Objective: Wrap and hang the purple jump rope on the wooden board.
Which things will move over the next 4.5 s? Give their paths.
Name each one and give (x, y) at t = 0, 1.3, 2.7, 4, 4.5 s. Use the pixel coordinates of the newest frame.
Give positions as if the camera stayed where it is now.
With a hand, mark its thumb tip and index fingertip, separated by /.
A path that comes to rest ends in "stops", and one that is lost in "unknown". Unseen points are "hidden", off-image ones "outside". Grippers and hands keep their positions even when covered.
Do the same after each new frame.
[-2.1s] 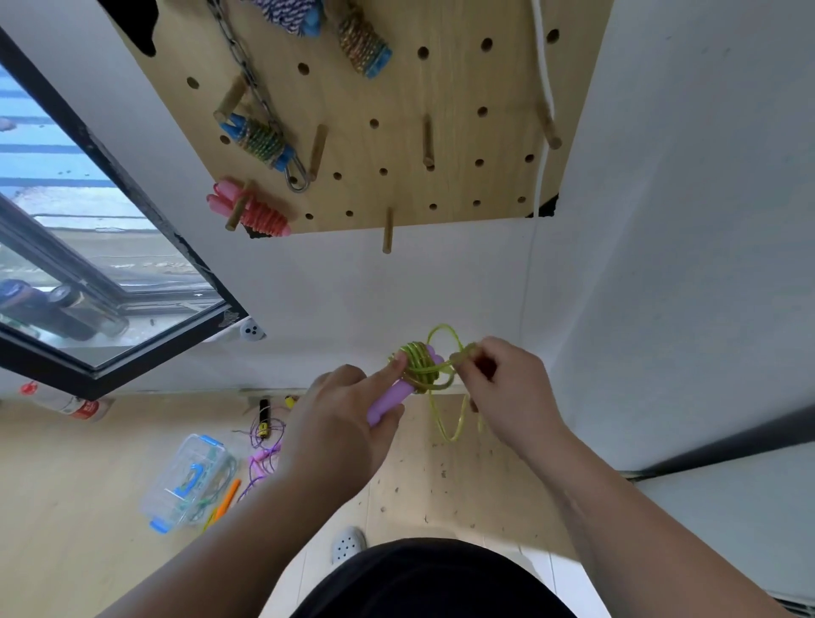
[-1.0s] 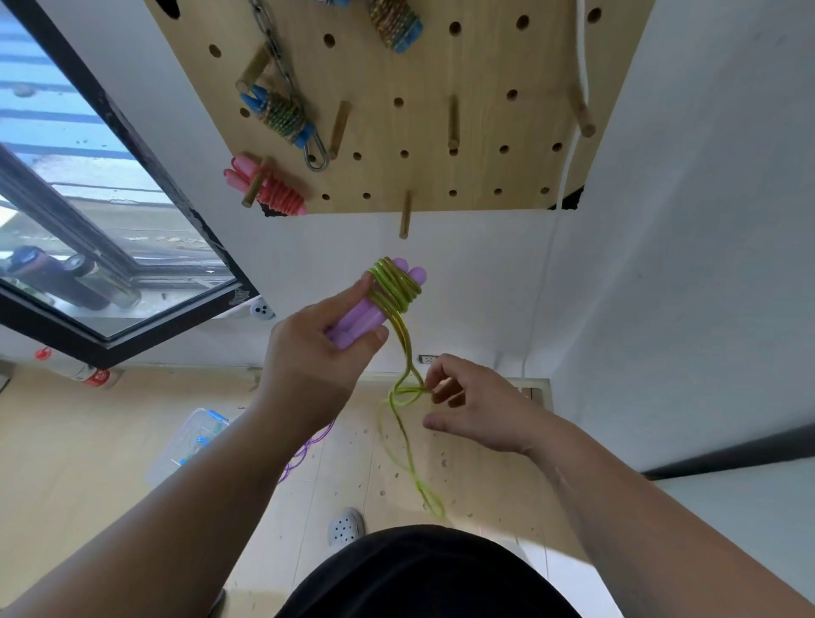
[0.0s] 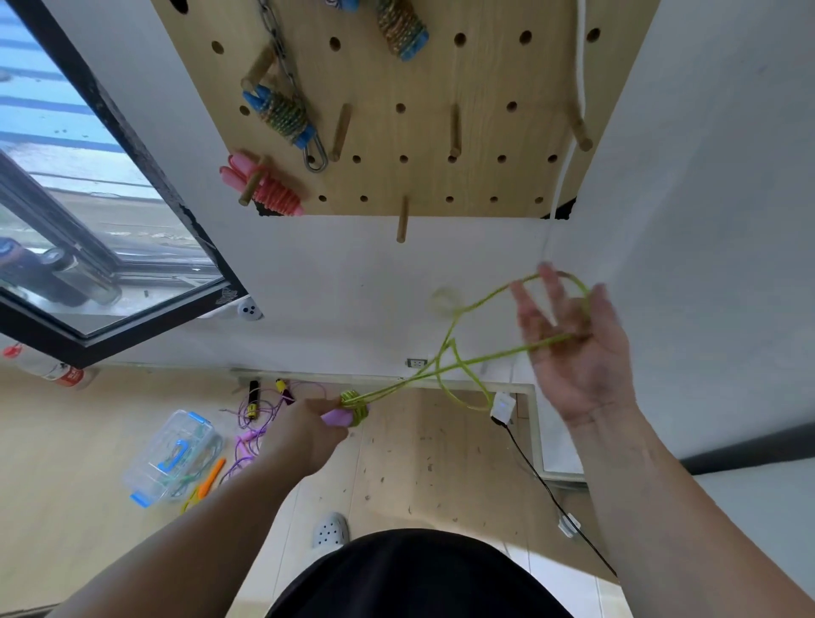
jump rope with purple handles and green cord: (407, 381) (413, 308) (402, 351) (437, 390) (444, 401)
left hand: (349, 421)/(347, 400) (401, 338)/(399, 286) (393, 386)/(390, 329) (409, 403)/(409, 365) (426, 405)/(408, 385)
right hand: (586, 282)/(568, 305) (461, 400)/(479, 378) (405, 435)/(422, 361) (450, 374)/(451, 405) (491, 346)/(482, 373)

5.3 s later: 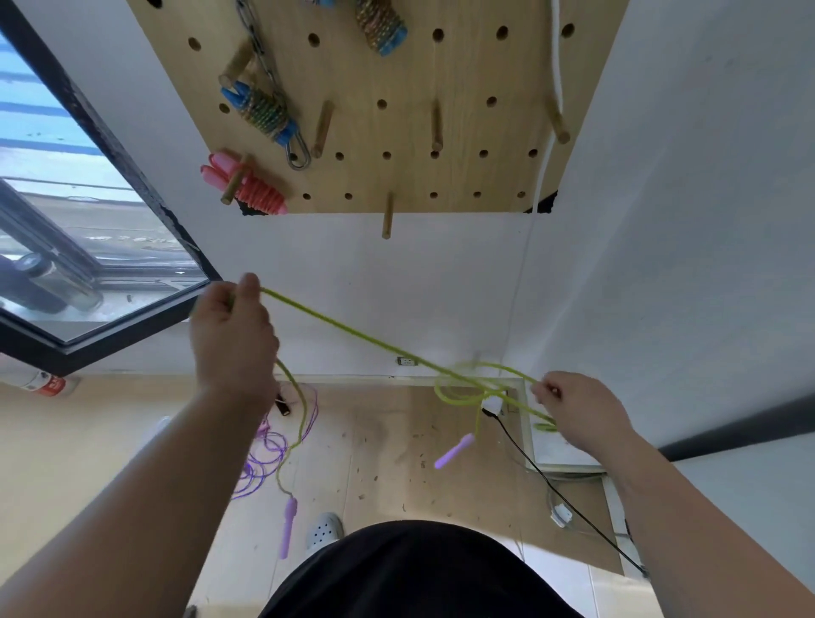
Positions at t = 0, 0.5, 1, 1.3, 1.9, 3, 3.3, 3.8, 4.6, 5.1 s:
jump rope with purple handles and green cord: (414, 358) (402, 383) (457, 397) (487, 399) (454, 381) (453, 374) (440, 410) (436, 382) (448, 394) (438, 337)
left hand: (251, 280)/(259, 300) (288, 356)/(283, 380) (461, 423)/(455, 396) (465, 401)/(445, 420) (441, 298)/(438, 336) (302, 353)/(294, 349) (455, 370)/(444, 364) (378, 312)/(348, 350) (389, 322)/(395, 351) (341, 282)/(335, 317)
right hand: (539, 383)/(547, 408) (534, 337)/(529, 345) (489, 274)/(471, 287) (559, 280)/(535, 289) (496, 379)/(480, 359) (476, 362)/(468, 370) (436, 370)/(428, 377) (472, 354)/(464, 347) (450, 375)/(492, 380) (535, 376)/(521, 380)

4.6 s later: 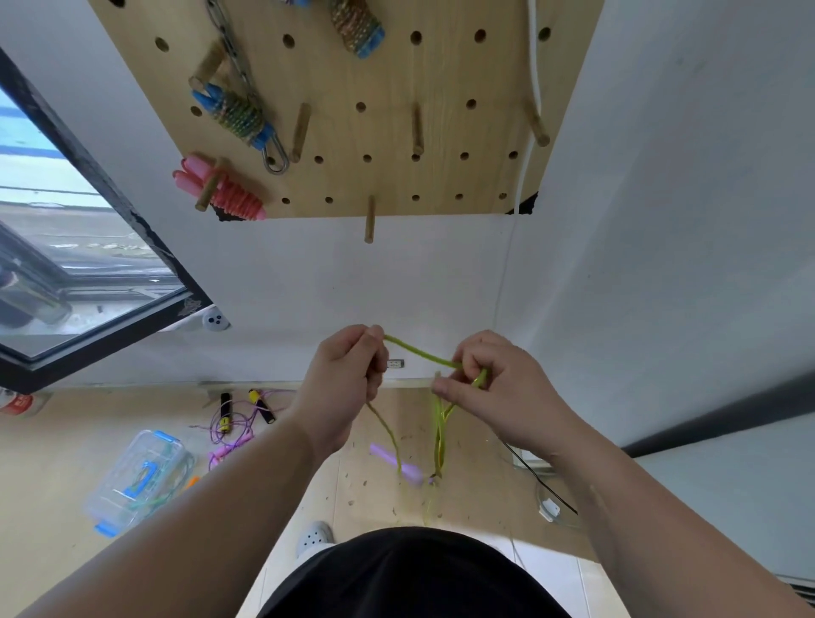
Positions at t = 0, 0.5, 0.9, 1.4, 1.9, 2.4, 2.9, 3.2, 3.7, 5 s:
jump rope with purple handles and green cord: (437, 401) (425, 343) (320, 435) (346, 361) (376, 413) (382, 410) (392, 401) (369, 404) (388, 396) (425, 423)
left hand: (375, 329)/(382, 360) (325, 291)/(319, 327) (355, 308)/(331, 342) (219, 259)/(204, 306) (275, 368)/(266, 385) (373, 400)/(378, 409) (374, 365)/(379, 373) (347, 371)/(352, 359) (330, 365)/(340, 358) (382, 395)/(396, 375)
right hand: (438, 382)/(481, 386) (522, 377)/(508, 382) (445, 413)/(449, 370) (434, 424)/(424, 432) (412, 392)/(413, 412) (384, 386)/(382, 391) (369, 428)/(363, 418) (388, 423)/(377, 406) (422, 413)/(434, 438) (426, 412)/(414, 397)

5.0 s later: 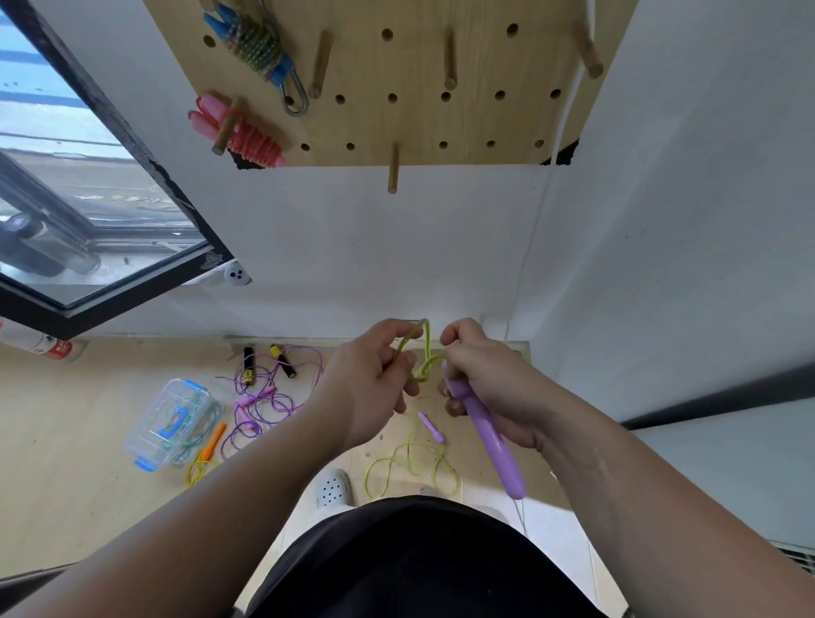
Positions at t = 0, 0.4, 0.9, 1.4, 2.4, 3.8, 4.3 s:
jump rope with purple handles and green cord: (448, 380) (442, 372) (434, 375) (445, 362) (400, 405) (463, 310) (480, 316)
left hand: (405, 350)/(419, 330) (421, 367)/(412, 370) (417, 344)/(435, 360) (418, 345)/(438, 340) (298, 367)/(283, 378) (436, 282)/(406, 287) (494, 128)/(486, 145)
right hand: (450, 368)/(437, 352) (433, 377)/(449, 363) (426, 372)/(438, 300) (450, 357)/(466, 352) (552, 343)/(550, 353) (491, 368)/(509, 309) (447, 308)/(452, 341)

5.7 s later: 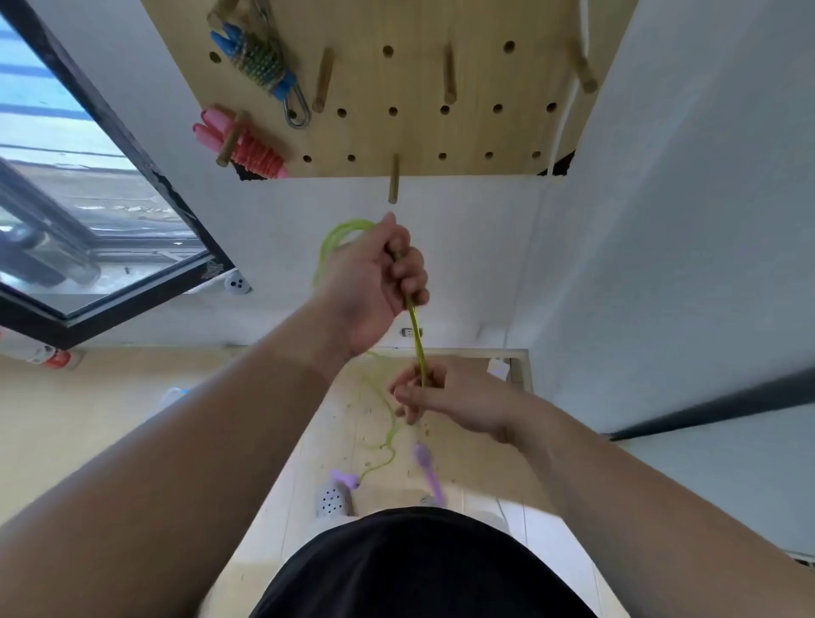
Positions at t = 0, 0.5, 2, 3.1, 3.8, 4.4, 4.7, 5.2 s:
jump rope with purple handles and green cord: (419, 357) (424, 329) (429, 359) (409, 344) (239, 318) (145, 286) (140, 271) (164, 255)
left hand: (393, 220)/(392, 253) (312, 180)/(342, 218) (422, 242)/(423, 262) (412, 389)/(411, 354) (238, 348)/(221, 339) (166, 260)/(157, 280) (151, 235)/(167, 255) (186, 238)/(171, 241)
right hand: (396, 387)/(398, 394) (444, 365)/(453, 407) (405, 419)/(395, 380) (431, 282)/(411, 295) (279, 301)/(274, 344) (160, 320)/(176, 358) (170, 293)/(187, 332) (187, 292)/(218, 327)

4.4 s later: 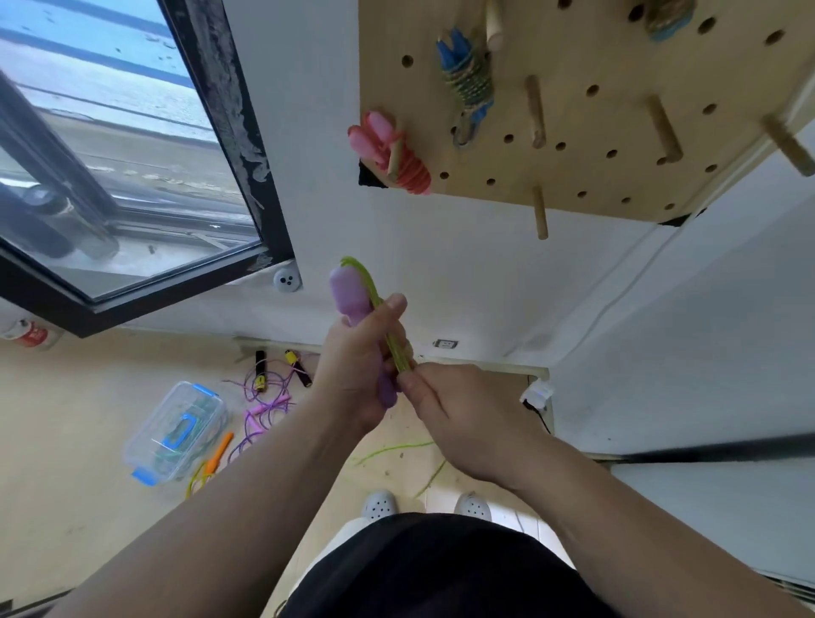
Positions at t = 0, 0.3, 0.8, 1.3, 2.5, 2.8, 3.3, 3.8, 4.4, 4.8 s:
jump rope with purple handles and green cord: (377, 329) (380, 313) (399, 295) (406, 298) (468, 332) (479, 336) (472, 328) (483, 306) (501, 399) (488, 261)
left hand: (401, 302)/(386, 321) (391, 272)/(402, 295) (431, 280)/(418, 283) (423, 255)/(431, 265) (448, 333)/(456, 312) (464, 351)/(455, 335) (435, 345)/(435, 337) (454, 336)/(457, 325) (456, 392)/(464, 388) (449, 294)/(451, 285)
right hand: (403, 372)/(411, 414) (427, 346)/(441, 390) (432, 342)/(440, 377) (461, 310)/(435, 322) (491, 318)/(477, 316) (493, 325)/(479, 316) (511, 344)/(529, 359) (524, 313)/(553, 344) (523, 331)/(542, 339) (546, 294)/(537, 302)

